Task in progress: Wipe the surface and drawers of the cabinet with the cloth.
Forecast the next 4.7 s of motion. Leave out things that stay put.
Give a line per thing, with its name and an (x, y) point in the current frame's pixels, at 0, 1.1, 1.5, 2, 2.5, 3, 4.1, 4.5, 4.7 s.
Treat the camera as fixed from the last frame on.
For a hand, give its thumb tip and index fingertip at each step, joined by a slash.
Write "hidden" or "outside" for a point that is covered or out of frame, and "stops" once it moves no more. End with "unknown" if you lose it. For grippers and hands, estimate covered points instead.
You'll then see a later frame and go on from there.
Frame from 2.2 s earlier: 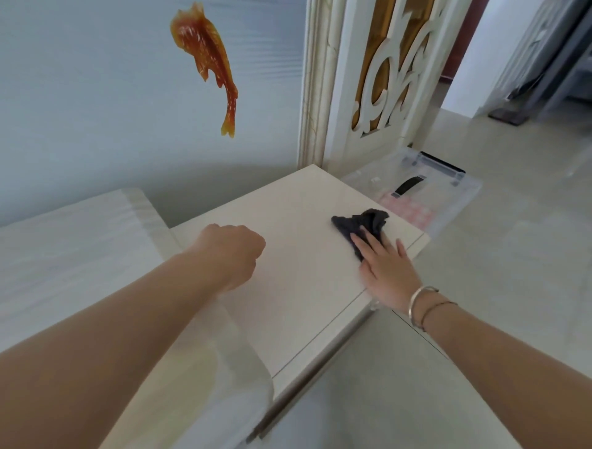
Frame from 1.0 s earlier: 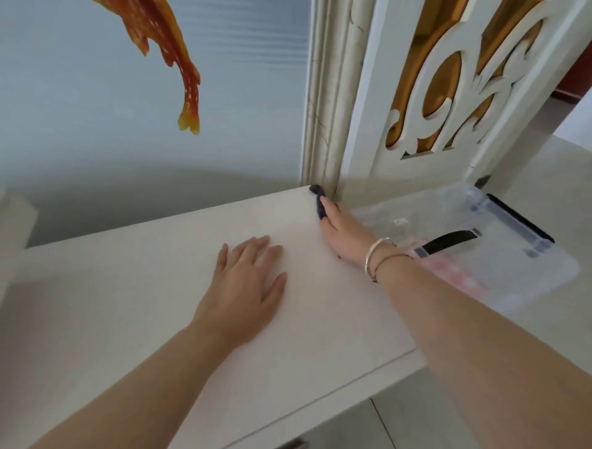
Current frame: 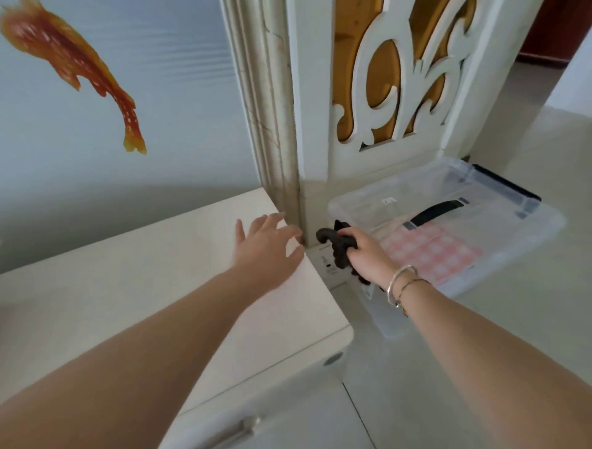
dark gray cleaning cloth: (339, 243) (284, 214) (287, 227) (308, 271) (319, 279) (344, 328) (336, 305) (219, 375) (314, 310)
left hand: (302, 243)/(303, 229) (292, 212)/(288, 200) (294, 214)/(289, 214) (292, 220)/(294, 212) (301, 236)/(295, 210) (323, 256)/(317, 242) (270, 325)/(275, 288) (203, 329)/(218, 292) (184, 369)/(202, 317)
right hand: (346, 246)/(331, 234) (283, 228)/(277, 207) (288, 247)/(281, 228) (306, 276)/(297, 258) (320, 287)/(302, 273) (332, 326)/(328, 342) (326, 356)/(316, 309) (248, 419)/(226, 377) (328, 357)/(328, 320)

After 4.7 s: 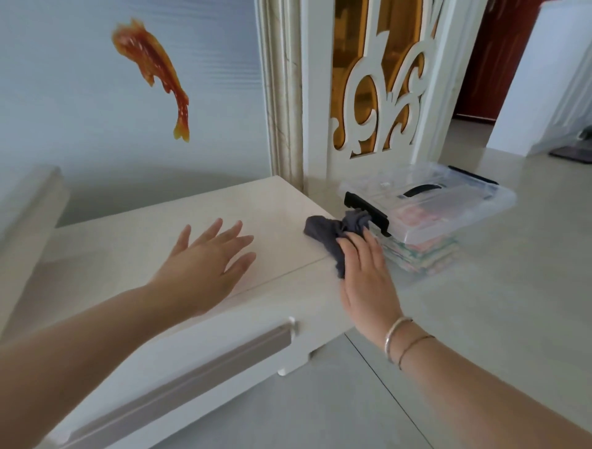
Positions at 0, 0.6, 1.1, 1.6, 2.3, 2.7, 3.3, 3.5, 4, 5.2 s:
dark gray cleaning cloth: (337, 233) (353, 240) (354, 278) (346, 336) (241, 384) (287, 359) (251, 388) (296, 347) (285, 300) (149, 342)
left hand: (251, 249)/(255, 229) (248, 281)/(252, 239) (251, 300)/(257, 255) (253, 301)/(260, 257) (252, 299)/(257, 254) (250, 301)/(256, 259) (183, 334)/(198, 269) (178, 333)/(196, 272) (175, 315)/(200, 272) (56, 334)/(84, 293)
right hand: (349, 271)/(348, 239) (343, 264)/(363, 225) (318, 278)/(343, 267) (321, 335)/(314, 323) (276, 345)/(242, 343) (310, 325)/(291, 325) (273, 335)/(265, 334) (296, 333)/(287, 333) (278, 330)/(284, 299) (178, 341)/(140, 356)

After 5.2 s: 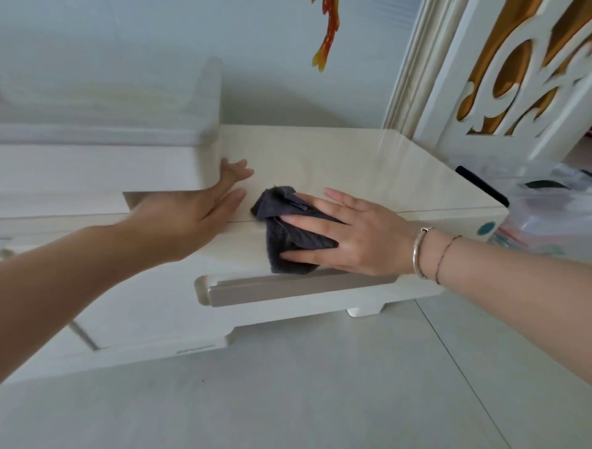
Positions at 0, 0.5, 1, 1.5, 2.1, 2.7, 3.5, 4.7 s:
dark gray cleaning cloth: (294, 230) (238, 237) (152, 264) (140, 257) (157, 294) (108, 306) (285, 320) (230, 306)
left hand: (248, 189)/(255, 169) (121, 275)/(159, 229) (38, 269)/(71, 218) outside/(41, 221) outside/(8, 229) outside/(31, 232) (86, 275)/(102, 220) (184, 281)/(213, 242)
right hand: (318, 237)/(285, 239) (277, 235)/(234, 244) (221, 257)/(168, 262) (203, 251)/(152, 256) (202, 283)/(164, 284) (168, 307)/(123, 296) (324, 313)/(295, 298) (256, 286)/(236, 269)

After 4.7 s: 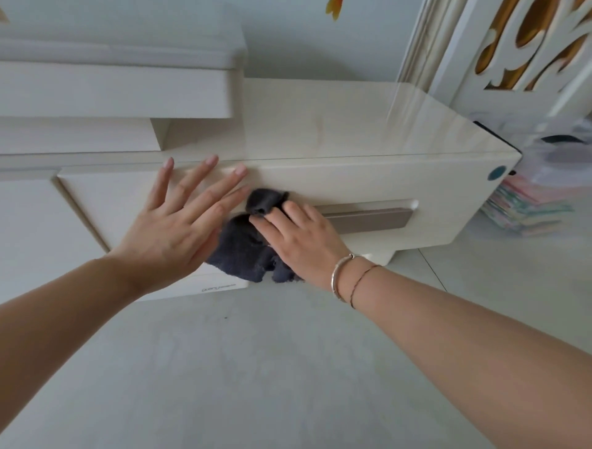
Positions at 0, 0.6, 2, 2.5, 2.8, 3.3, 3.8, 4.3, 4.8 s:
dark gray cleaning cloth: (253, 241) (319, 246) (78, 308) (69, 294) (24, 222) outside outside outside outside
left hand: (212, 214)/(238, 178) (213, 194)/(236, 148) (23, 252)/outside outside outside outside outside outside outside
right hand: (277, 223)/(258, 208) (352, 263)/(315, 235) (85, 307)/(114, 308) (94, 276)/(56, 273) (52, 223)/(28, 197) outside outside outside outside

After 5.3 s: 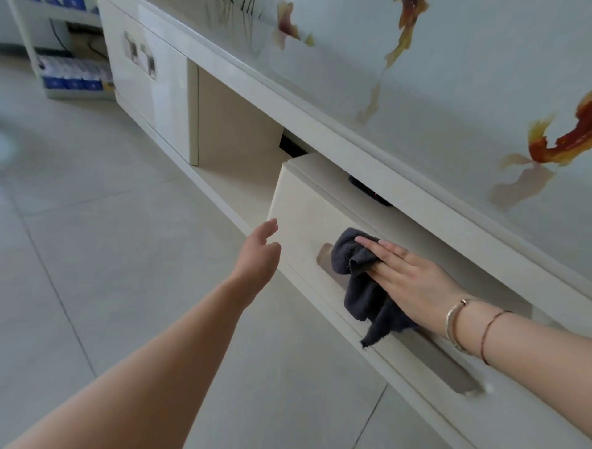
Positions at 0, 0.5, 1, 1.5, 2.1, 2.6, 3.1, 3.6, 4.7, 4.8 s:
dark gray cleaning cloth: (364, 281) (334, 255) (282, 245) (282, 268) (288, 278) (347, 324) (301, 264) (257, 206) (275, 199) (285, 197)
left hand: (273, 252)/(277, 220) (264, 223)/(274, 194) (230, 222)/(235, 195) (223, 231)/(228, 202) (229, 250)/(234, 222) (287, 286)/(299, 255) (295, 273)/(309, 249) (218, 222)/(228, 190) (220, 173)/(227, 159) (221, 172)/(227, 158)
right hand: (385, 285)/(358, 252) (352, 258)/(326, 226) (294, 244)/(279, 220) (291, 273)/(270, 252) (311, 278)/(278, 258) (373, 346)/(346, 327) unknown

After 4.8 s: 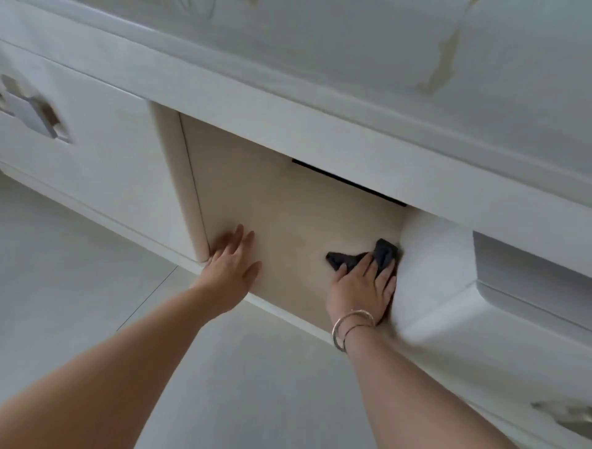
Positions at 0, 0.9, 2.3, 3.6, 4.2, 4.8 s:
dark gray cleaning cloth: (366, 259) (369, 219) (289, 185) (226, 255) (362, 273) (227, 244)
left hand: (258, 259)/(251, 226) (244, 251)/(244, 218) (222, 256)/(235, 221) (182, 299)/(191, 277) (171, 316)/(182, 289) (157, 307)/(167, 282)
right hand: (348, 263)/(376, 249) (360, 226)/(368, 213) (289, 196)/(281, 180) (234, 268)/(221, 261) (350, 291)/(358, 267) (227, 262)/(223, 243)

